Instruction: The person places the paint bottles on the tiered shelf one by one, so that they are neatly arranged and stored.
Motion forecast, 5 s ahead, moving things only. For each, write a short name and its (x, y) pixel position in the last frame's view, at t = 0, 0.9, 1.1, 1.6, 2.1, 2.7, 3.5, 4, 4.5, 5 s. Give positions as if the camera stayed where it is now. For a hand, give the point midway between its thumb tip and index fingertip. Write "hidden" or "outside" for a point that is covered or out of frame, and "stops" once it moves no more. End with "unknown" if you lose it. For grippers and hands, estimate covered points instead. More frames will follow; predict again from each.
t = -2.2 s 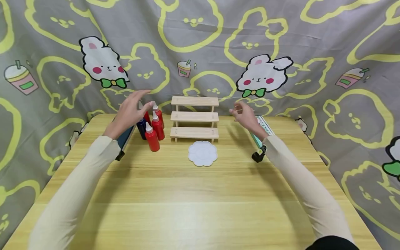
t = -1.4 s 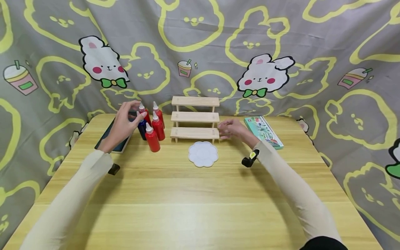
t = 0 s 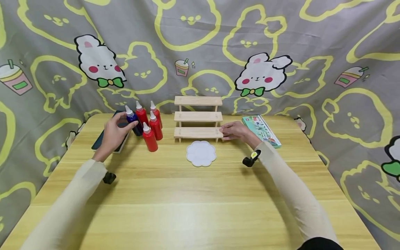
blue paint bottle: (134, 124) (154, 88) (164, 86) (180, 89) (186, 90) (193, 90) (208, 90) (212, 90) stops
left hand: (132, 117) (152, 78) (163, 75) (180, 78) (189, 81) (195, 81) (209, 85) (213, 84) (206, 84) (184, 81)
right hand: (221, 129) (220, 130) (221, 130) (220, 129) (221, 130) (221, 130) (221, 131) (221, 130) (226, 121) (219, 118)

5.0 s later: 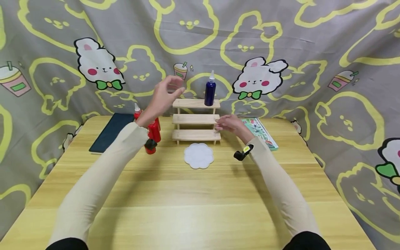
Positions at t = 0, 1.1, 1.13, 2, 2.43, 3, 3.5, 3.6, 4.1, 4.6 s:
red paint bottle: (150, 150) (150, 150) (150, 150) (149, 141) (150, 141) (151, 142) (160, 134) (165, 130) (180, 106) (189, 97)
left hand: (182, 84) (145, 119) (145, 120) (145, 135) (146, 137) (147, 138) (157, 128) (160, 123) (178, 99) (188, 89)

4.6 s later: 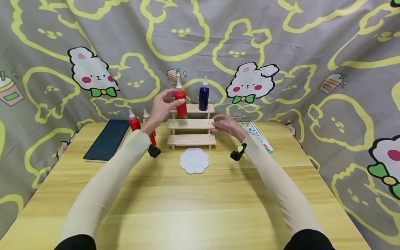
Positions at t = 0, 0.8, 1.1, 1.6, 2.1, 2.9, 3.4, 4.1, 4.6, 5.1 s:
left hand: (181, 94) (185, 91) (187, 90) (186, 91) (177, 87) (155, 90) (143, 102) (140, 116) (144, 124) (146, 129)

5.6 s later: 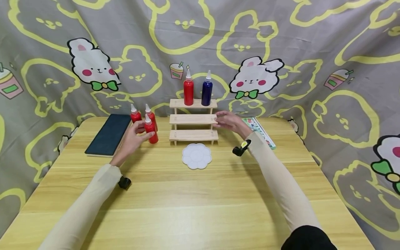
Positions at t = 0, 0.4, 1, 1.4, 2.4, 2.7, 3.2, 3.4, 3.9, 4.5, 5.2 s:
red paint bottle: (151, 132) (153, 127) (165, 112) (174, 108) (199, 108) (203, 108) stops
left hand: (149, 127) (152, 121) (164, 105) (174, 100) (200, 101) (205, 104) (206, 104) (206, 105) (198, 109) (174, 108) (151, 114)

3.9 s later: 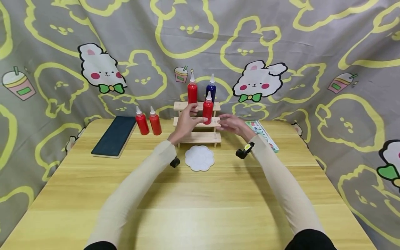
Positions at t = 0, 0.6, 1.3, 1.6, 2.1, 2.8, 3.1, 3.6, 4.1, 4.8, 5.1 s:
red paint bottle: (142, 124) (142, 124) (142, 124) (142, 124) (142, 124) (142, 123) (143, 123) (143, 124) (140, 119) (134, 101) (141, 98)
left hand: (202, 112) (178, 111) (156, 116) (145, 116) (138, 114) (137, 116) (138, 118) (140, 119) (137, 113) (128, 92) (135, 89)

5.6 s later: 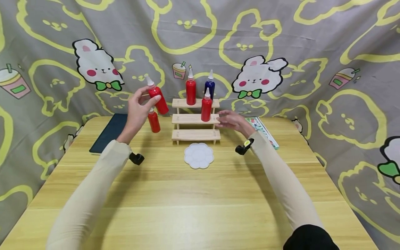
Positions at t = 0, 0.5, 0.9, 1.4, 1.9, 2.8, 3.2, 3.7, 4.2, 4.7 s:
red paint bottle: (158, 99) (172, 102) (181, 105) (187, 108) (190, 109) stops
left hand: (155, 90) (172, 95) (181, 97) (188, 101) (191, 102) (192, 101) (183, 101) (160, 99) (145, 105) (144, 110)

